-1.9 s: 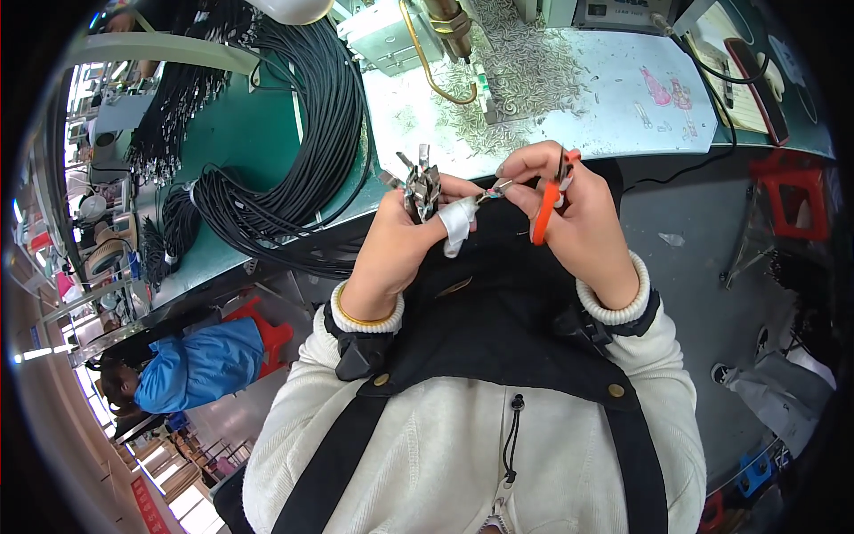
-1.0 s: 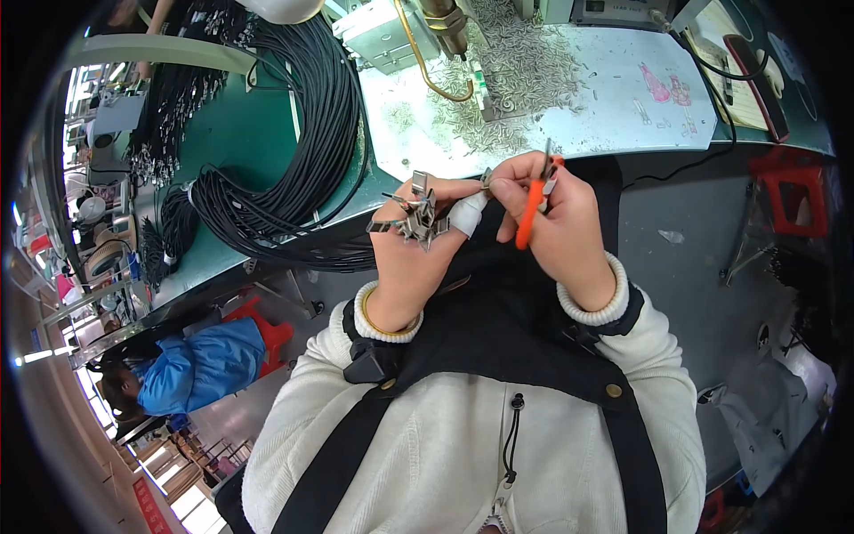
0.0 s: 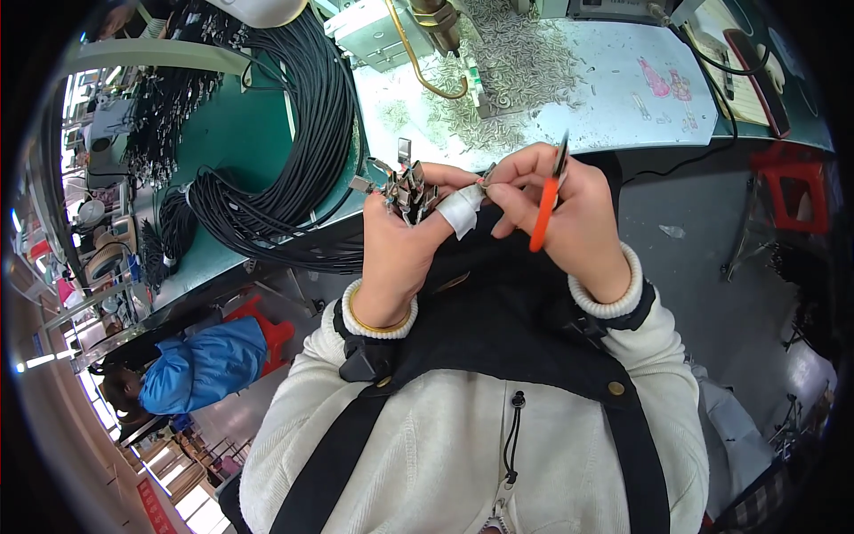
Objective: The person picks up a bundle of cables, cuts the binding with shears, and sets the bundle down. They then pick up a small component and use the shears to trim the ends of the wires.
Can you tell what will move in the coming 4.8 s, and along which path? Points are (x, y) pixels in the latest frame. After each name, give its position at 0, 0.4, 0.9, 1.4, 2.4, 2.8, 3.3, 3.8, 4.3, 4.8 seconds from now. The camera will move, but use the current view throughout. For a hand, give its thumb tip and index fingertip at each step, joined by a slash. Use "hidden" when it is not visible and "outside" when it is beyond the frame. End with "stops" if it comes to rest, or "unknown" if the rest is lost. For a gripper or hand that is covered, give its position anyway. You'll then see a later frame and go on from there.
orange-handled shears: (551, 195) (539, 209) (507, 207) (536, 83) (511, 70) (546, 126) (541, 153) (550, 153) (545, 226) (541, 233)
bundle of black cables with metal connectors: (407, 191) (396, 184) (389, 176) (411, 98) (405, 84) (395, 140) (437, 191) (430, 195) (417, 205) (425, 207)
left hand: (470, 197)/(467, 177) (461, 187)/(457, 166) (454, 175)/(451, 156) (446, 93)/(449, 90) (451, 92)/(451, 88) (443, 153)/(462, 146) (471, 220)/(490, 204) (461, 217)/(477, 189) (464, 213)/(466, 191) (474, 216)/(471, 194)
right hand: (499, 193)/(499, 177) (504, 208)/(525, 197) (483, 213)/(517, 216) (501, 87)/(506, 103) (483, 80)/(488, 86) (507, 130)/(504, 127) (491, 166)/(495, 169) (501, 160)/(501, 165) (508, 195)/(499, 181) (510, 209)/(503, 189)

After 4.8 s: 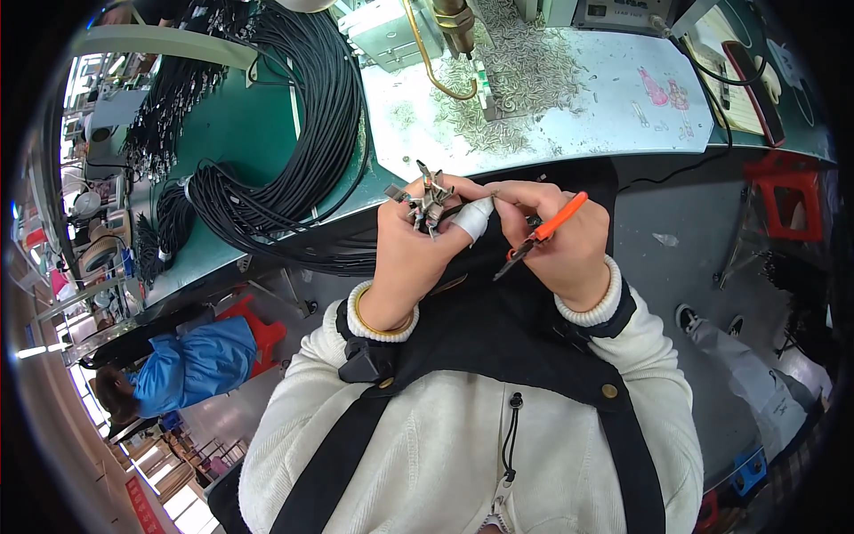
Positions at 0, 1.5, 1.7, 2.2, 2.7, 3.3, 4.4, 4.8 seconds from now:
orange-handled shears: (542, 232) (514, 200) (544, 175) (512, 75) (511, 79) (543, 110) (567, 171) (575, 185)
bundle of black cables with metal connectors: (430, 204) (412, 143) (409, 113) (413, 90) (415, 96) (408, 118) (475, 199) (503, 208)
left hand: (478, 214)/(475, 193) (462, 162)/(463, 150) (455, 126)/(457, 119) (453, 90)/(452, 90) (458, 94)/(441, 98) (451, 137)/(467, 128) (500, 211)/(516, 217) (516, 210)/(515, 212)
right hand: (512, 209)/(507, 189) (493, 203)/(521, 213) (505, 174)/(523, 192) (487, 81)/(494, 91) (484, 85)/(490, 89) (506, 112)/(512, 120) (551, 181)/(558, 192) (543, 195)/(543, 199)

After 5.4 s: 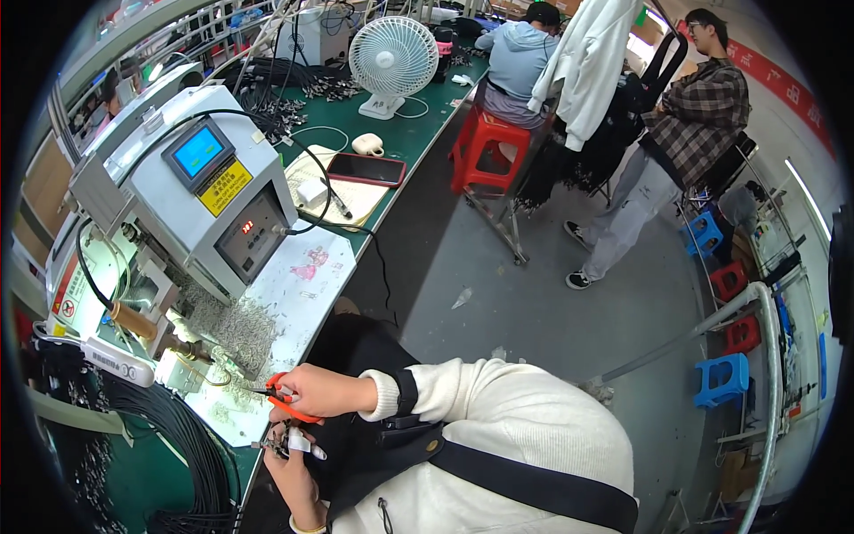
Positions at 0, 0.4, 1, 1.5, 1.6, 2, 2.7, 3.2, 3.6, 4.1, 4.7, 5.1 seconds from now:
orange-handled shears: (283, 396) (284, 398) (290, 404) (288, 390) (284, 402) (304, 370) (290, 380) (319, 403) (312, 391) (288, 401) stops
bundle of black cables with metal connectors: (280, 439) (274, 445) (272, 443) (274, 443) (270, 448) (272, 433) (276, 441) (257, 442) (252, 445) (269, 442) (271, 435) (265, 432)
left hand: (297, 433)/(293, 426) (287, 438)/(278, 428) (286, 439)/(283, 431) (282, 432)/(276, 427) (283, 439)/(273, 430) (290, 420)/(281, 412) (287, 420)/(279, 412) (280, 428)/(270, 422) (270, 427)/(256, 423) (280, 431)/(265, 420) (278, 430)/(259, 412) (273, 429)/(250, 415)
right hand: (275, 417)/(294, 411) (281, 419)/(299, 413) (296, 417)/(296, 407) (287, 410)/(287, 410) (282, 413)/(285, 417) (283, 391)/(284, 395) (273, 394)/(295, 401) (293, 408)/(281, 403) (294, 416)/(285, 411) (295, 410)/(289, 397) (293, 417)/(290, 402) (290, 418)/(290, 403)

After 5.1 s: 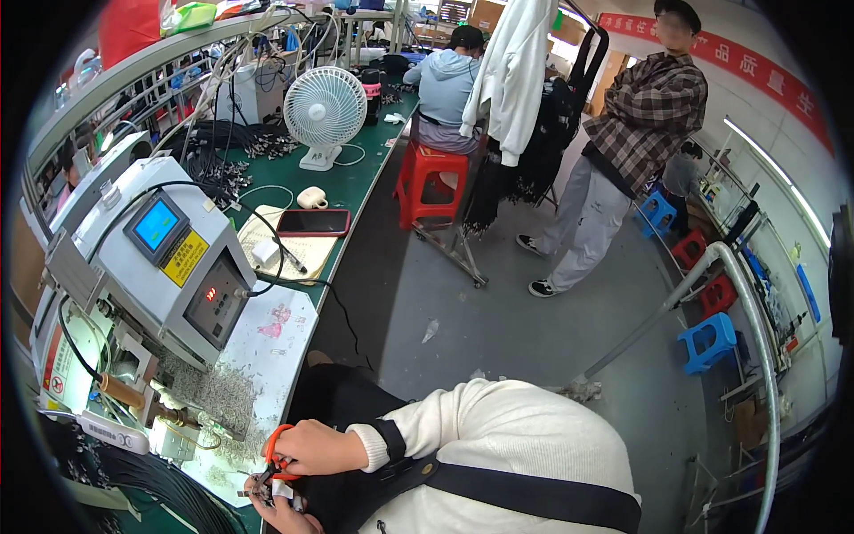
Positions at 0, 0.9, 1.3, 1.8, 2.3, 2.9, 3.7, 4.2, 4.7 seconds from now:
orange-handled shears: (276, 459) (277, 463) (272, 464) (291, 445) (298, 444) (309, 443) (307, 466) (306, 466) (232, 403)
bundle of black cables with metal connectors: (264, 490) (264, 495) (267, 499) (283, 490) (264, 498) (269, 507) (263, 508) (250, 497) (208, 458)
left hand: (271, 485)/(246, 476) (276, 483)/(263, 478) (275, 482)/(263, 480) (295, 481)/(276, 475) (282, 482)/(278, 478) (284, 483)/(278, 479) (276, 483)/(272, 480) (267, 481)/(263, 476) (217, 442)/(217, 438)
right hand: (283, 472)/(281, 458) (287, 470)/(283, 458) (275, 471)/(278, 465) (285, 459)/(290, 461) (283, 463)/(282, 463) (291, 469)/(283, 466) (306, 487)/(308, 462) (303, 483)/(318, 466) (224, 411)/(242, 420)

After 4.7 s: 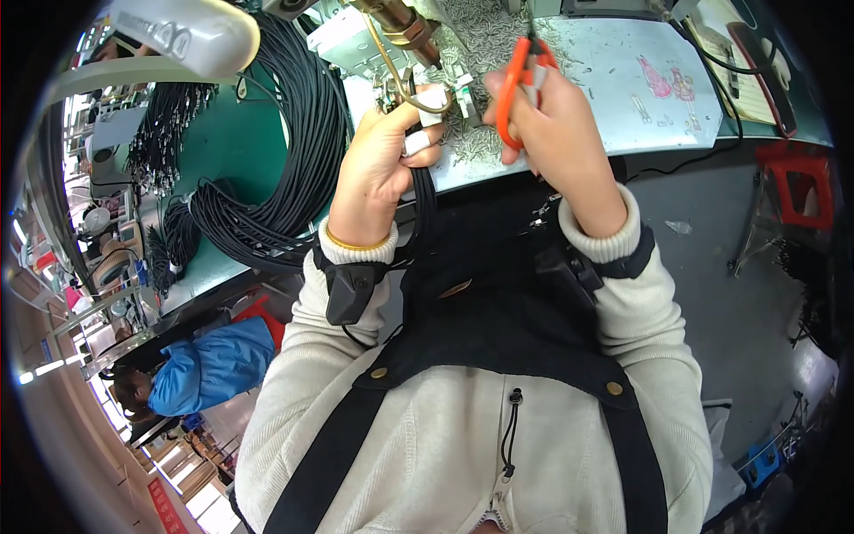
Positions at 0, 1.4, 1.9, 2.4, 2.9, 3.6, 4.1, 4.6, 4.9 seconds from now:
orange-handled shears: (520, 80) (509, 88) (512, 148) (501, 245) (529, 217) (532, 234) (508, 224) (501, 221) (551, 150)
bundle of black cables with metal connectors: (398, 99) (392, 119) (416, 211) (391, 211) (385, 212) (394, 226) (376, 220) (388, 192) (393, 112)
left hand: (436, 94)/(440, 87) (433, 112)/(440, 111) (464, 219)/(475, 208) (440, 208)/(441, 190) (436, 210)/(439, 192) (451, 214)/(448, 195) (442, 216)/(441, 200) (443, 195)/(445, 184) (430, 116)/(434, 111)
right hand: (497, 77)/(507, 108) (478, 92)/(477, 100) (455, 169)/(470, 172) (482, 178)/(479, 171) (478, 206)/(468, 187) (489, 200)/(480, 187) (484, 234)/(512, 221) (481, 224)/(514, 232) (511, 149)/(522, 167)

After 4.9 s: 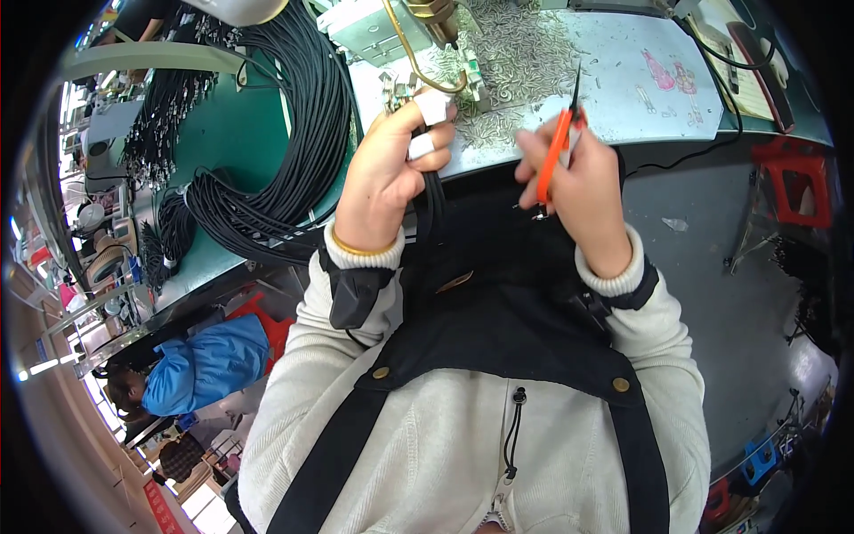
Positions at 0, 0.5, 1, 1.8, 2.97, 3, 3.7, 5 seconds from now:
orange-handled shears: (560, 138) (506, 58) (506, 55) (532, 132) (522, 200) (522, 191) (498, 207) (505, 70)
bundle of black cables with metal connectors: (402, 96) (404, 82) (400, 86) (399, 163) (433, 226) (435, 223) (393, 191) (406, 86)
left hand: (439, 101)/(443, 97) (445, 79)/(445, 77) (451, 85)/(440, 81) (448, 158)/(458, 137) (462, 197)/(460, 175) (465, 197)/(461, 174) (454, 181)/(450, 161) (446, 84)/(442, 81)
right hand: (521, 135)/(531, 154) (474, 58)/(490, 76) (478, 65)/(486, 79) (494, 123)/(508, 122) (485, 175)/(489, 167) (485, 173)/(488, 166) (476, 214)/(515, 214) (480, 73)/(484, 76)

